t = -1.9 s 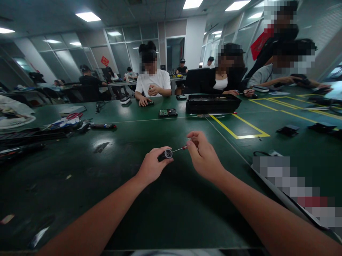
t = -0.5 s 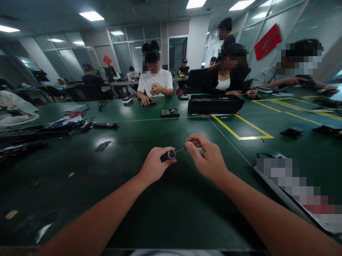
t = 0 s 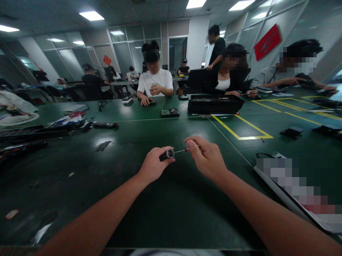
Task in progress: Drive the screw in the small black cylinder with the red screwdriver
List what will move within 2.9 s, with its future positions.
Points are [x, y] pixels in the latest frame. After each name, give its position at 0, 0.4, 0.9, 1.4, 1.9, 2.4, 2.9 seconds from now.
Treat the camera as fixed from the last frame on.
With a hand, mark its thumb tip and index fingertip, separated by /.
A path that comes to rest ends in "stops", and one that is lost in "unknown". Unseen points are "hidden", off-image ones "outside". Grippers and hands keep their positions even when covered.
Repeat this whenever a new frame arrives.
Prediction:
red screwdriver: [187, 149] [188, 143] [191, 143] [190, 143] [193, 143] [190, 146] [196, 142]
small black cylinder: [167, 155] [167, 155] [168, 155] [169, 155] [168, 155] [168, 155] [162, 145]
small round metal end cap: [170, 154] [171, 153] [172, 154] [172, 154] [173, 153] [173, 154] [184, 152]
left hand: [173, 159]/[174, 149] [173, 158]/[174, 148] [174, 160]/[175, 149] [174, 160]/[175, 150] [175, 160]/[174, 150] [175, 161]/[174, 150] [163, 145]/[166, 141]
right hand: [189, 142]/[183, 144] [191, 138]/[189, 140] [195, 135]/[192, 140] [194, 137]/[191, 141] [197, 137]/[194, 141] [192, 140]/[190, 144] [201, 136]/[197, 139]

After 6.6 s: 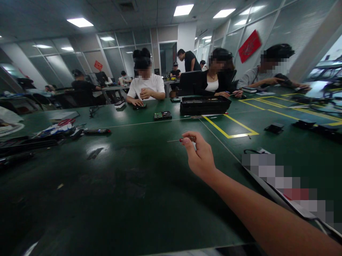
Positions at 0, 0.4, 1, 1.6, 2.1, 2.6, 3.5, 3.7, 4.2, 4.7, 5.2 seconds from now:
red screwdriver: [182, 140] [182, 140] [182, 138] [184, 142] [179, 143] [181, 144] [183, 145] [182, 145] [179, 148] [177, 146] [181, 144]
small black cylinder: hidden hidden [44, 171] [161, 149] [162, 152] [163, 156] stops
small round metal end cap: hidden hidden hidden [162, 148] [163, 151] [165, 155] stops
right hand: [185, 139]/[182, 136] [186, 138]/[182, 136] [184, 138]/[182, 136] [189, 138]/[186, 137] [181, 140]/[179, 141] [181, 136]/[181, 141] [178, 142]/[182, 140] [177, 143]/[182, 141] [182, 144]/[176, 140] [180, 144]/[178, 140] [185, 136]/[183, 140]

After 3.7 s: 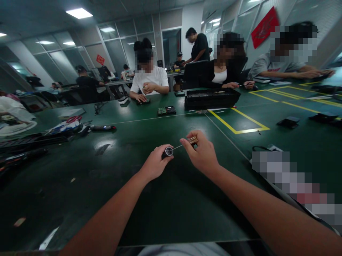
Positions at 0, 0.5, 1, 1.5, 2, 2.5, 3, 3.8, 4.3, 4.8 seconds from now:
small black cylinder: [168, 152] [166, 152] [165, 152] [166, 152] [166, 153] [166, 153] [166, 152] [167, 154] [161, 150] [164, 158]
small round metal end cap: [169, 151] [168, 152] [167, 151] [168, 151] [168, 152] [168, 152] [168, 152] [170, 153] [174, 166] [174, 166]
right hand: [182, 140]/[186, 138] [186, 141]/[181, 138] [184, 141]/[183, 137] [190, 134]/[187, 137] [183, 140]/[182, 140] [185, 140]/[181, 139] [183, 139]/[183, 137] [186, 138]/[184, 141] [184, 138]/[183, 137] [180, 142]/[179, 139]

